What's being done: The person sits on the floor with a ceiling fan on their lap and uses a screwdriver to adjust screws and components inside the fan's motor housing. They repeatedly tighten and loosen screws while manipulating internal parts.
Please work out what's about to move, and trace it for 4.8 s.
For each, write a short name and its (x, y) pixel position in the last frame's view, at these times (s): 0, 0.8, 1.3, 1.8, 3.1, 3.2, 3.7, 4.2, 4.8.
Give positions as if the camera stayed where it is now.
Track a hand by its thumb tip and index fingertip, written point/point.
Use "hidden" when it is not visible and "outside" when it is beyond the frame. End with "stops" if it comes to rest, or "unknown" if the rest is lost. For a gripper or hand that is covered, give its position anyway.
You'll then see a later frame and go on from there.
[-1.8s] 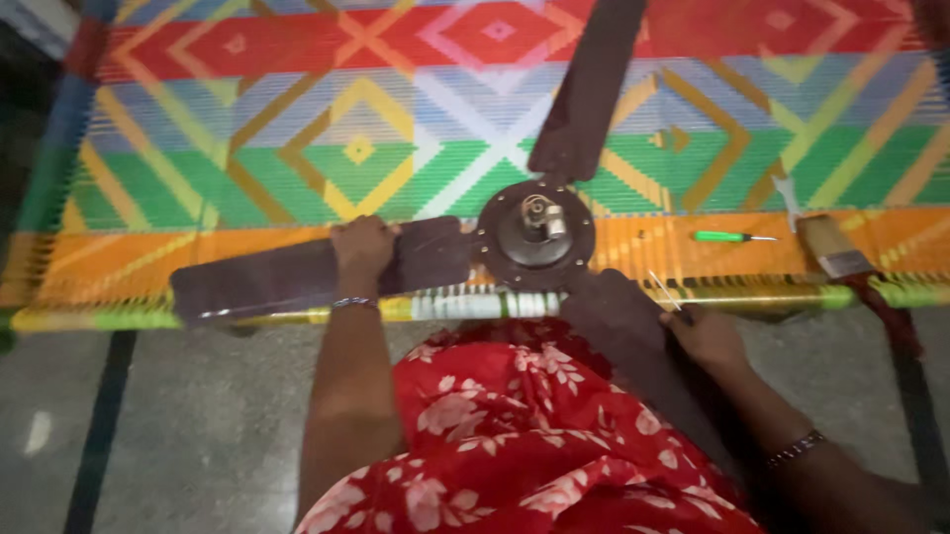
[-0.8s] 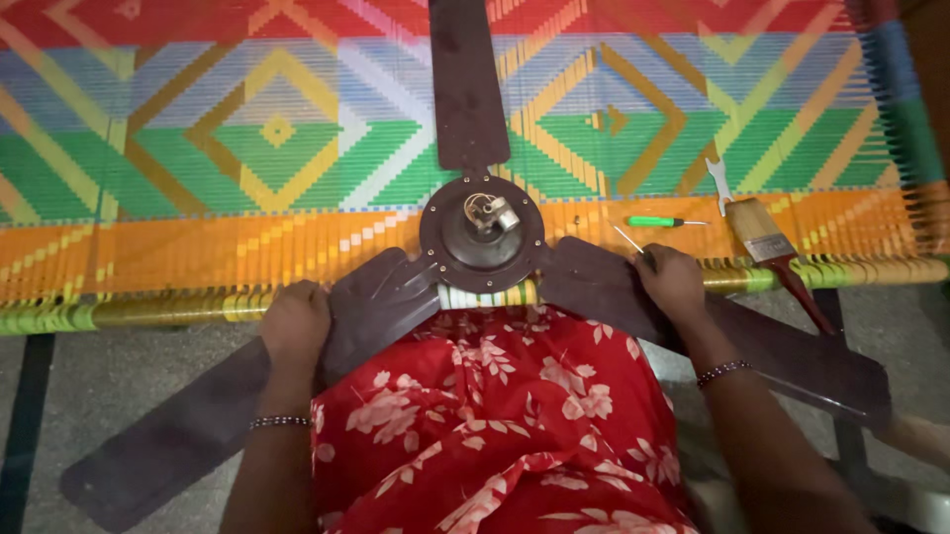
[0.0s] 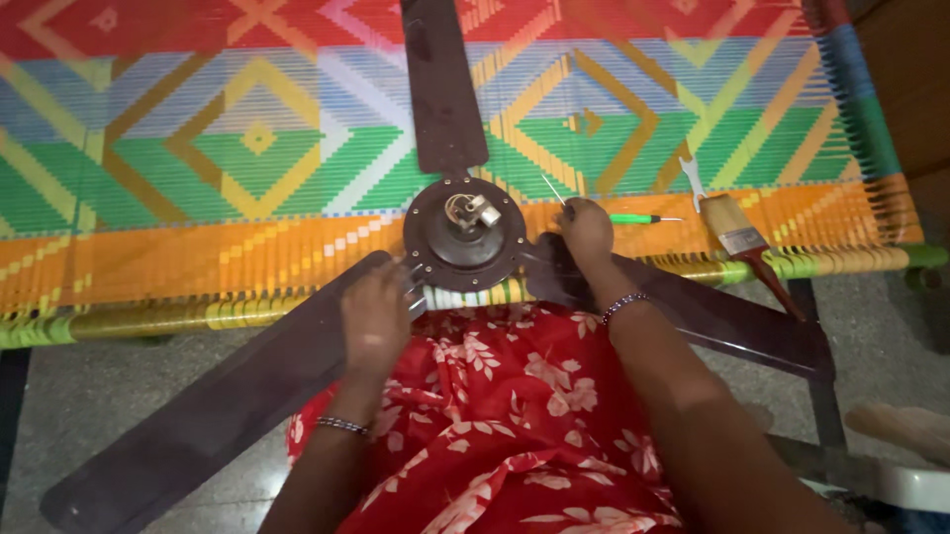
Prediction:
dark brown three-blade ceiling fan: (465, 234) (453, 230) (455, 230) (454, 232) (461, 229) (462, 227) (467, 219) (475, 219) (467, 213)
black-handled screwdriver: (563, 203) (517, 225) (521, 223) (523, 225) (577, 251) (585, 250) (587, 230) (580, 223) (554, 217)
left hand: (405, 297)/(402, 270) (435, 312)/(445, 285) (437, 309)/(447, 286) (438, 308)/(448, 286) (424, 313)/(432, 288) (422, 316)/(429, 287) (416, 315)/(426, 285) (415, 307)/(421, 279) (405, 299)/(401, 271)
right hand: (557, 218)/(567, 208) (509, 248)/(512, 246) (516, 249)/(521, 247) (521, 243)/(522, 248) (566, 271)/(576, 235) (589, 271)/(595, 231) (591, 247)/(598, 226) (596, 226)/(609, 195) (571, 219)/(562, 197)

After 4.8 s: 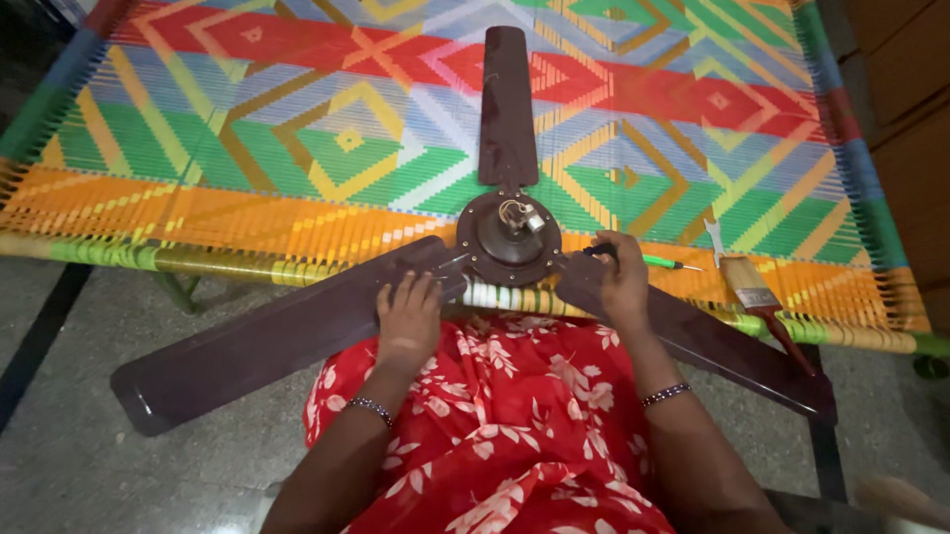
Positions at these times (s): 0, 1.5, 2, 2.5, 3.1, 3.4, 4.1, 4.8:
black-handled screwdriver: (591, 251) (568, 251) (565, 244) (566, 244) (556, 249) (552, 247) (559, 249) (557, 254)
right hand: (606, 256)/(602, 233) (576, 254)/(569, 223) (569, 232)/(572, 222) (565, 223)/(583, 211) (557, 250)/(569, 237) (551, 238)/(578, 242) (560, 250)/(569, 237) (553, 246)/(571, 237)

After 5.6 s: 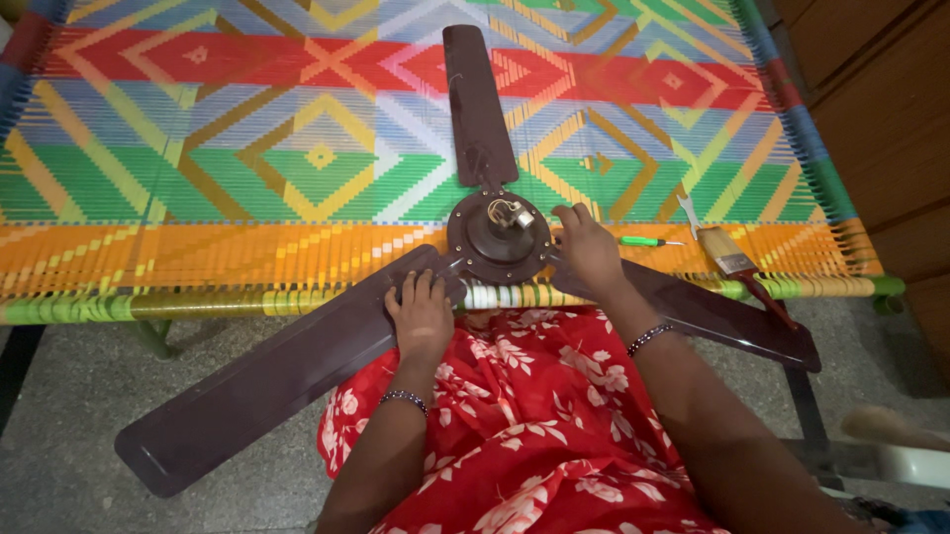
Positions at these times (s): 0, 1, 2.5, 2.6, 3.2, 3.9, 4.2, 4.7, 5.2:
right hand: (556, 234)/(558, 214) (563, 224)/(559, 207) (546, 227)/(561, 227) (555, 221)/(563, 214) (555, 219)/(572, 211) (555, 221)/(554, 193) (545, 217)/(556, 207) (556, 228)/(556, 189) (548, 213)/(571, 219)

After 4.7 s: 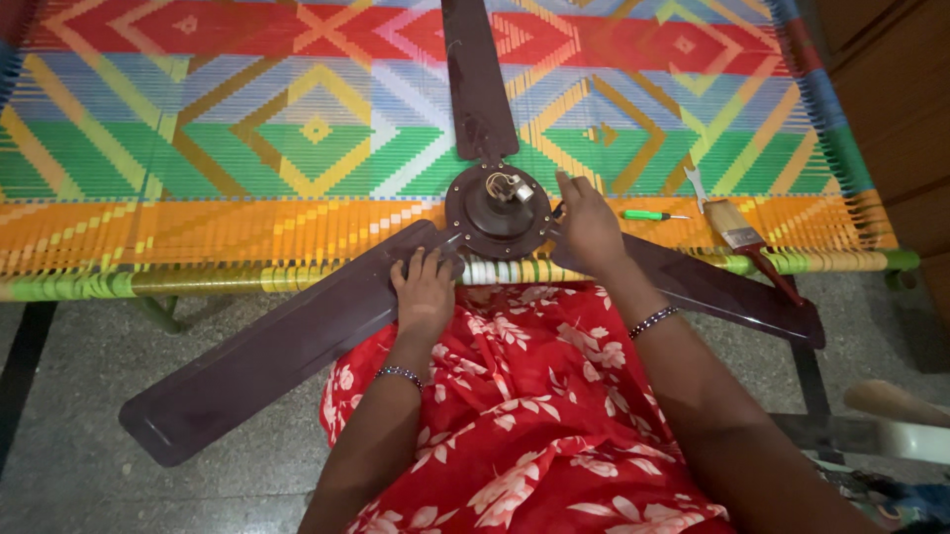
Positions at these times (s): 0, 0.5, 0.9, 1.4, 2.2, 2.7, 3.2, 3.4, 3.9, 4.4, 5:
black-handled screwdriver: (558, 212) (559, 217) (555, 212) (559, 217) (557, 218) (557, 220) (557, 222) (560, 227) (567, 229) (560, 232) (555, 229)
left hand: (451, 283)/(446, 262) (451, 285)/(446, 263) (450, 283)/(446, 262) (451, 284)/(447, 262) (451, 283)/(448, 263) (453, 287)/(449, 264) (451, 284)/(447, 261) (455, 291)/(421, 248) (451, 297)/(420, 249) (438, 300)/(424, 250) (433, 297)/(423, 247)
right hand: (562, 214)/(562, 173) (554, 199)/(578, 204) (551, 203)/(562, 189) (559, 203)/(577, 201) (550, 227)/(566, 201) (554, 213)/(561, 211) (571, 234)/(568, 225) (570, 227)/(579, 219) (569, 233)/(583, 225) (570, 234)/(571, 224) (561, 223)/(560, 219)

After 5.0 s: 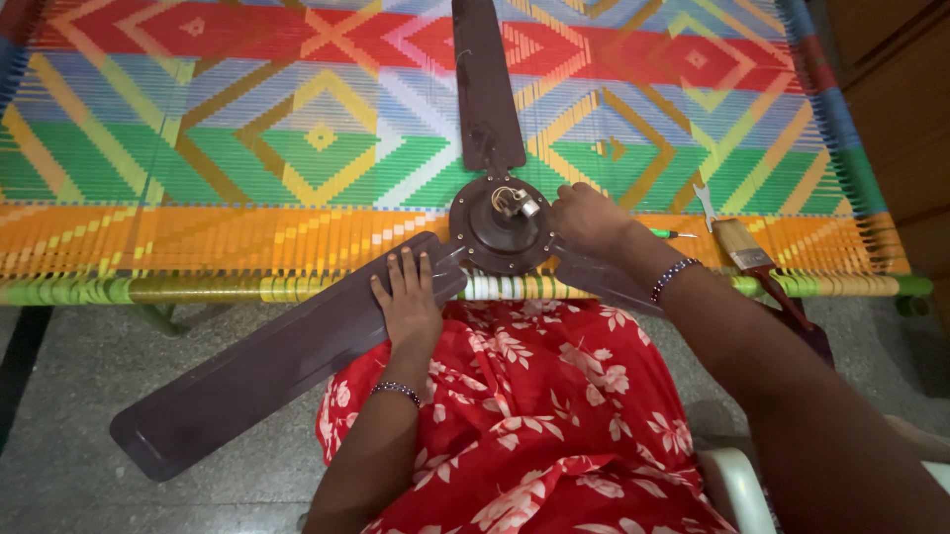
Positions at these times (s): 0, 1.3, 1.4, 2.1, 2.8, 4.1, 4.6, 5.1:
dark brown three-blade ceiling fan: (502, 225) (533, 226) (526, 229) (504, 230) (509, 238) (515, 265) (529, 263) (536, 266)
black-handled screwdriver: (557, 236) (672, 258) (673, 262) (678, 267) (667, 272) (678, 281) (603, 284) (576, 297)
left hand: (430, 304)/(420, 252) (480, 312)/(498, 288) (469, 299)/(483, 266) (459, 308)/(423, 243) (405, 254)/(399, 262) (445, 258)/(439, 254) (533, 247)/(543, 224) (530, 248)/(542, 235)
right hand: (563, 230)/(563, 226) (667, 268)/(670, 259) (665, 270)/(667, 265) (676, 274)/(679, 262) (663, 276)/(672, 275) (674, 287)/(681, 277) (596, 292)/(597, 284) (580, 313)/(583, 292)

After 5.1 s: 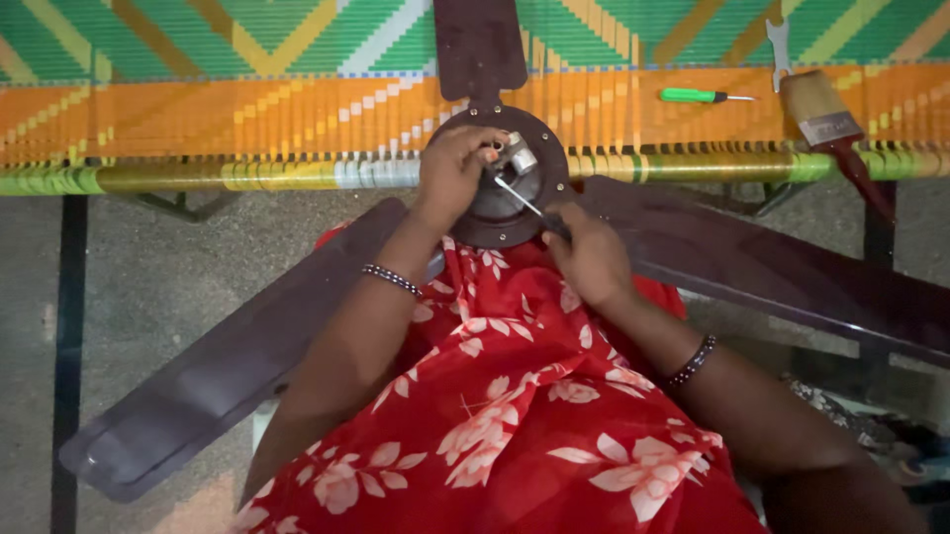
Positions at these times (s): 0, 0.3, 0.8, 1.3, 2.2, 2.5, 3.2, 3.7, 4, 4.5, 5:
dark brown three-blade ceiling fan: (494, 175) (489, 178) (496, 177) (489, 179) (487, 164) (482, 160) (478, 163) (486, 172) (502, 168) (490, 168) (492, 170)
black-handled screwdriver: (540, 214) (548, 206) (571, 187) (595, 177) (562, 180) (555, 179) (550, 174) (566, 173) (664, 113) (625, 145) (611, 145)
left hand: (488, 152)/(501, 136) (488, 151)/(496, 146) (465, 141)/(471, 132) (498, 148)/(492, 148) (495, 123)/(507, 131) (494, 123)/(504, 128) (468, 114)/(502, 128) (451, 113)/(486, 111) (439, 134)/(447, 129) (475, 151)/(464, 133) (469, 140)/(468, 120)
right hand: (544, 232)/(550, 206) (553, 225)/(562, 200) (570, 204)/(583, 182) (602, 196)/(601, 165) (571, 184)/(571, 174) (579, 184)/(564, 171) (603, 198)/(561, 164) (615, 180)/(581, 166) (654, 132)/(667, 107) (617, 160)/(623, 147) (605, 162)/(604, 146)

